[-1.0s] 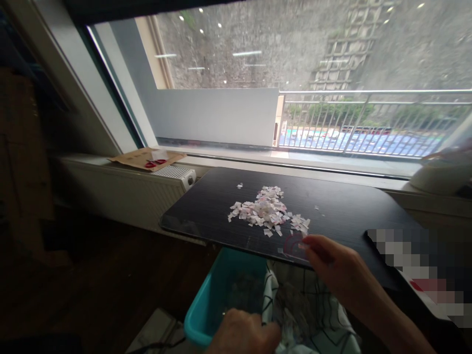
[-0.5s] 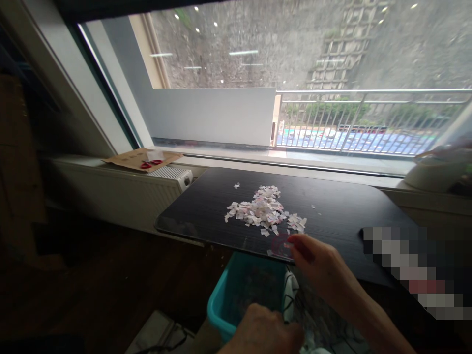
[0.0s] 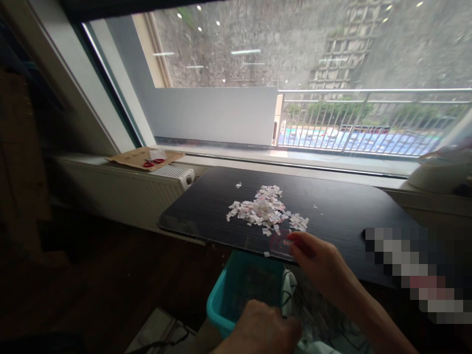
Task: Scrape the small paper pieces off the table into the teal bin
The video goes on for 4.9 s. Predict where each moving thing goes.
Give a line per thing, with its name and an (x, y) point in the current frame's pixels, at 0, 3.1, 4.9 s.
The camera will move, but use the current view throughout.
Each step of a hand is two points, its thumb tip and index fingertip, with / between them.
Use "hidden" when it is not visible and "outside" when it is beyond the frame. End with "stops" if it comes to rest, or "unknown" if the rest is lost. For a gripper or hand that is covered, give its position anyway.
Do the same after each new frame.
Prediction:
teal plastic bin: (246, 292) (222, 289) (222, 291)
pink translucent protractor: (281, 244) (323, 240) (318, 238)
white checked fabric basket: (319, 321) (300, 312) (299, 312)
left hand: (287, 343)/(285, 336) (260, 343)/(257, 340) (256, 350)/(257, 342)
right hand: (291, 248)/(285, 243) (333, 240)/(329, 231) (325, 239)/(322, 231)

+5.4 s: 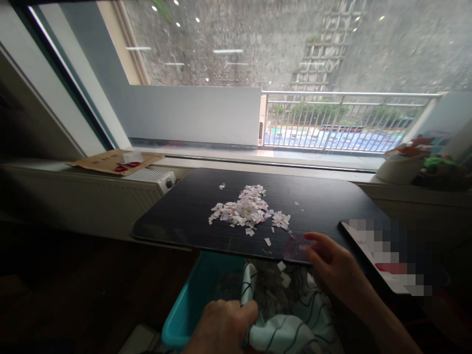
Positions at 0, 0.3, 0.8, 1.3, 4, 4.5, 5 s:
teal plastic bin: (206, 295) (207, 296) (206, 296) (207, 294) hidden hidden (224, 292)
pink translucent protractor: (297, 248) (287, 236) (300, 248) (305, 254) (293, 250) (295, 257) (266, 232)
white checked fabric basket: (288, 310) (287, 308) (286, 308) (286, 310) hidden hidden (294, 301)
right hand: (307, 248)/(303, 240) (299, 239)/(294, 228) (313, 251)/(307, 238) (315, 261)/(309, 245) (307, 253)/(300, 250) (310, 263)/(303, 261) (279, 233)/(274, 229)

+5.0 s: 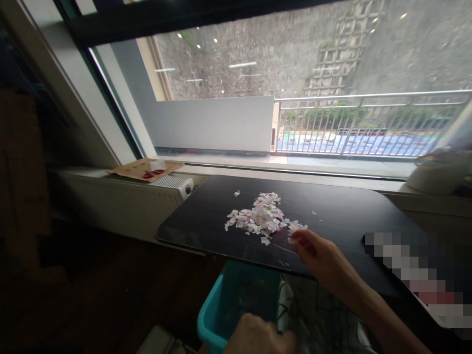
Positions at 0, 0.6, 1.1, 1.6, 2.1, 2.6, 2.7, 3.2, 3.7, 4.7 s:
teal plastic bin: (240, 300) (203, 298) (188, 297) (189, 296) (217, 294) (222, 295) (224, 295) (230, 296) stops
pink translucent protractor: (284, 241) (272, 239) (277, 257) (284, 263) (281, 238) (279, 235) (279, 235) (273, 240) (275, 242) (260, 257)
white checked fabric basket: (316, 320) (283, 312) (264, 312) (266, 314) (294, 313) (300, 314) (302, 316) (308, 318) (309, 319) (305, 323)
left hand: outside/(277, 351) outside/(240, 347) (226, 353)/(223, 347) outside/(227, 346) (246, 347)/(248, 340) (253, 352)/(255, 341) (253, 351)/(256, 341) (260, 353)/(262, 345) outside/(264, 348) outside/(271, 343)
right hand: (297, 243)/(292, 239) (281, 241)/(275, 237) (290, 258)/(285, 255) (298, 263)/(292, 260) (291, 241)/(284, 236) (289, 238)/(282, 233) (289, 239)/(283, 234) (286, 240)/(279, 236) (287, 245)/(281, 241) (275, 258)/(269, 254)

